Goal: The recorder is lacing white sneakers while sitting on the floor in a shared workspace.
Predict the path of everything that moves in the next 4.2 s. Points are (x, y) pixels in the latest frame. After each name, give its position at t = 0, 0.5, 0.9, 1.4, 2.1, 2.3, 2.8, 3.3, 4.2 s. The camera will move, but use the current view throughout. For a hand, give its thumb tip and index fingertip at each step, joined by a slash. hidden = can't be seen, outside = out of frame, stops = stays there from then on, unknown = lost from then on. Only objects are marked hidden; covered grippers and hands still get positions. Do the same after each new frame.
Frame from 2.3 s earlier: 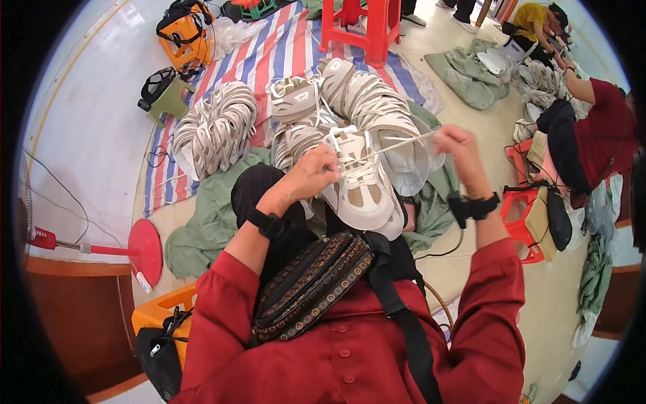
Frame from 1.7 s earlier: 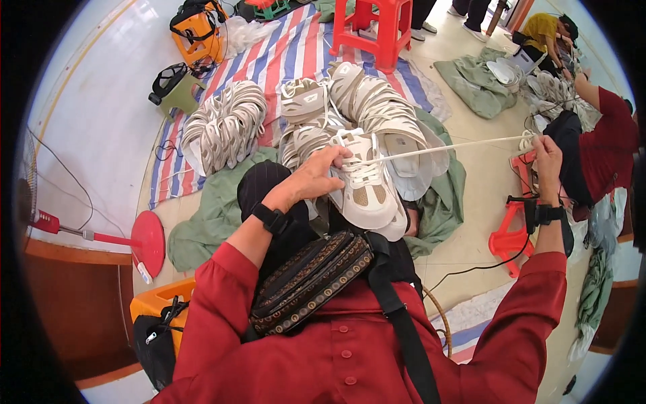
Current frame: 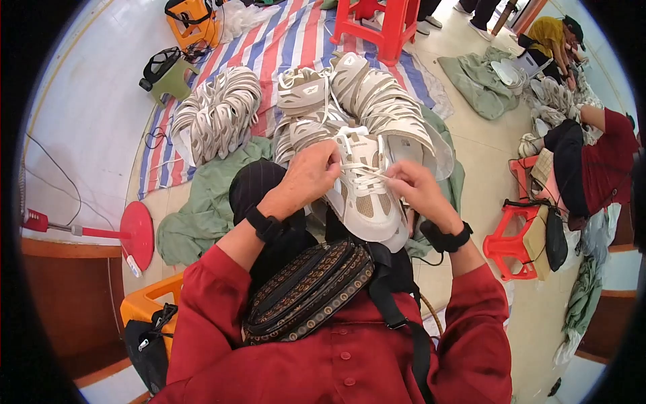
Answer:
white shoelace: (363, 172) (365, 171) (362, 167) (351, 168) (339, 158) (336, 158) (340, 152) (377, 154) (366, 167)
left hand: (334, 165)/(332, 159) (330, 158)/(328, 154) (315, 165)/(313, 164) (295, 168)/(294, 167) (265, 130)/(274, 130) (260, 129)/(272, 126) (300, 148)/(309, 143) (298, 147)/(302, 146) (355, 153)/(356, 152)
right hand: (390, 182)/(391, 182) (392, 177)/(393, 181) (399, 160)/(399, 166) (394, 163)/(392, 166) (372, 153)/(367, 153) (378, 150)/(372, 151) (374, 147)/(362, 167) (494, 145)/(489, 158) (408, 151)/(400, 142)

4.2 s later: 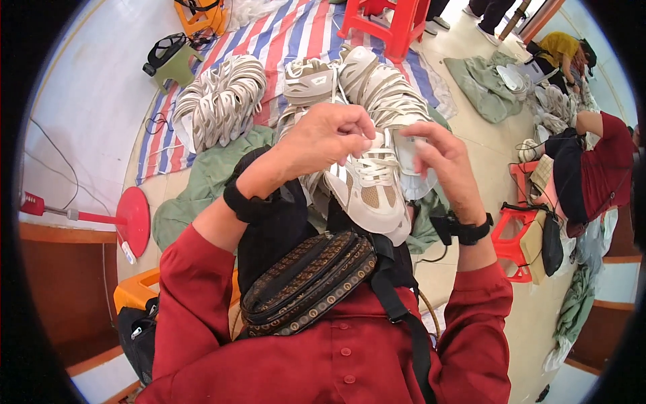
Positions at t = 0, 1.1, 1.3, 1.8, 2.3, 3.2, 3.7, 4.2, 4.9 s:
white shoelace: (376, 158) (374, 168) (373, 166) (370, 167) (368, 165) (363, 172) (362, 161) (375, 159) (379, 155)
left hand: (366, 143)/(367, 142) (359, 152)/(362, 143) (356, 152)/(355, 146) (354, 155)/(350, 149) (353, 152)/(349, 147) (353, 151)/(358, 141) (335, 155)/(334, 149) (358, 155)/(358, 147) (333, 145)/(327, 143)
right hand: (418, 145)/(410, 136) (389, 155)/(389, 150) (385, 150)/(384, 148) (383, 153)/(382, 153) (378, 155)/(379, 152) (374, 154)/(371, 149) (371, 153)/(376, 149) (389, 136)/(390, 137) (427, 125)/(424, 128)

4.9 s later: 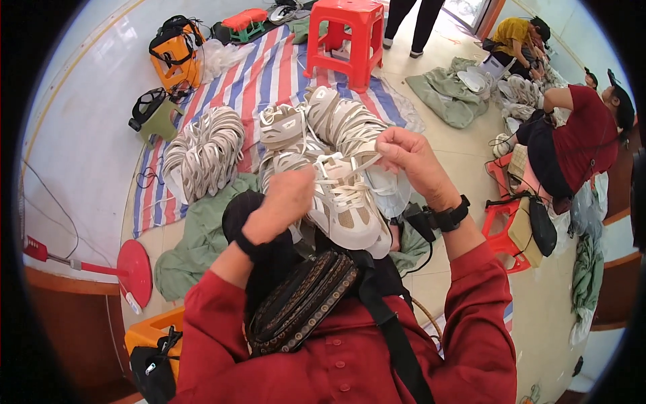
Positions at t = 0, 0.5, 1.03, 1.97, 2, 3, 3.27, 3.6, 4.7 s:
white shoelace: (345, 183) (312, 183) (308, 189) (345, 199) (345, 199) (351, 295) (299, 284) (295, 234) (300, 235)
left hand: (307, 182)/(301, 180) (160, 212)/(155, 211) (134, 236)/(132, 237) (321, 188)/(327, 175) (321, 189)/(326, 175) (307, 303)/(320, 291) (191, 301)/(197, 301) (187, 276)/(202, 271) (253, 231)/(263, 224)
right hand: (378, 147)/(376, 151) (340, 156)/(341, 160) (357, 183)/(357, 179) (368, 208)/(370, 202) (369, 208)/(370, 202) (453, 281)/(448, 278) (443, 248)/(433, 241) (407, 232)/(396, 218) (346, 246)/(344, 249)

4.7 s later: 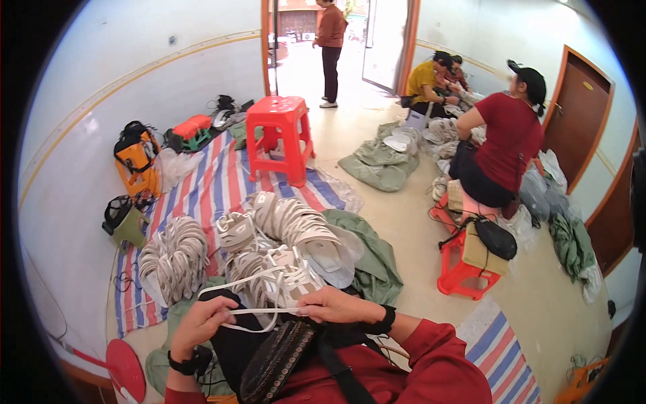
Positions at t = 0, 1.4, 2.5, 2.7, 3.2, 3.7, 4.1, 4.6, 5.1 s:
white shoelace: (264, 310) (284, 283) (295, 280) stops
left hand: (228, 312)/(235, 306) (295, 315)/(296, 316) (280, 267)/(278, 266) (279, 274)/(278, 274) (282, 274)/(280, 277) (281, 281)/(280, 281) (282, 273)/(280, 272) (285, 269)/(283, 268) (283, 268)/(281, 268)
right hand: (301, 312)/(302, 315) (300, 314)/(305, 316) (291, 257)/(291, 253) (292, 261)/(292, 258) (290, 260)/(289, 257) (289, 261)/(289, 258) (294, 263)/(293, 259) (295, 270)/(296, 265) (298, 269)/(297, 266)

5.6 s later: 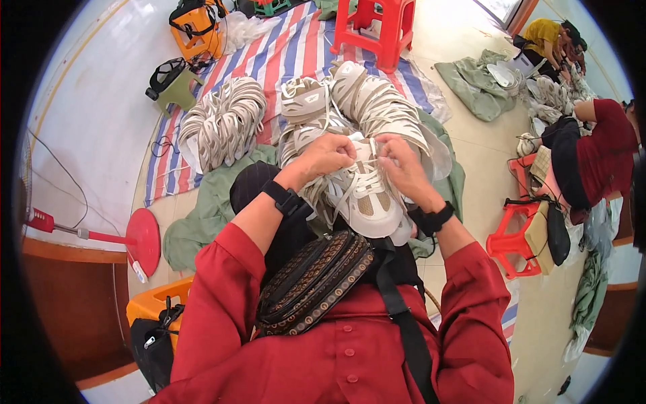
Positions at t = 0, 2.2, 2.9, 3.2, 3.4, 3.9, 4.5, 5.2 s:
white shoelace: (365, 176) (384, 166) (367, 173) (364, 172) (364, 172) (365, 173) stops
left hand: (349, 161)/(349, 159) (357, 159)/(354, 155) (337, 160)/(338, 147) (331, 175)/(330, 167) (332, 170)/(331, 165) (334, 157)/(333, 152) (335, 166)/(350, 152) (333, 166)/(349, 155)
right hand: (383, 160)/(385, 156) (441, 167)/(445, 168) (429, 172)/(430, 159) (396, 175)/(393, 167) (395, 177)/(394, 173) (403, 167)/(401, 156) (369, 168)/(361, 163) (376, 166)/(364, 158)

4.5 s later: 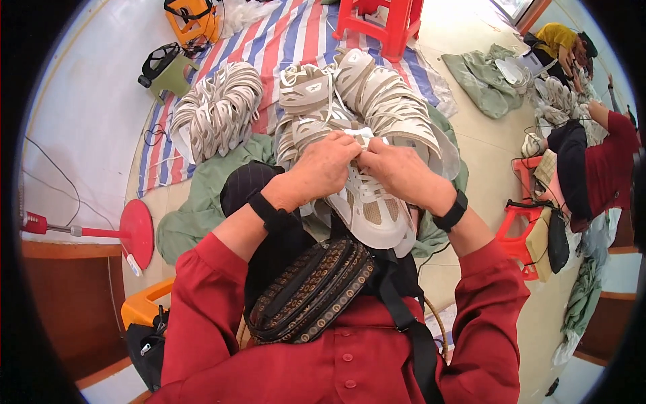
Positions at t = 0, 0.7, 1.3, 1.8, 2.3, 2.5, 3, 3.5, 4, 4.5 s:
white shoelace: (367, 184) (369, 180) (365, 180) (374, 175) (373, 177) (373, 178) (373, 178) (372, 177) (379, 175) (380, 171)
left hand: (338, 166)/(356, 151) (336, 165)/(354, 154) (343, 164)/(356, 149) (360, 176)/(355, 168) (356, 170)/(356, 164) (361, 175)/(361, 170) (356, 170)/(358, 161) (355, 163)/(356, 156) (362, 168)/(368, 160) (359, 170)/(364, 164)
right hand: (376, 170)/(368, 165) (384, 170)/(372, 160) (378, 180)/(371, 167) (391, 163)/(388, 154) (388, 163)/(391, 157) (392, 168)/(396, 164) (392, 168)/(393, 168) (395, 155)/(393, 149) (408, 175)/(407, 169) (410, 162)/(406, 146)

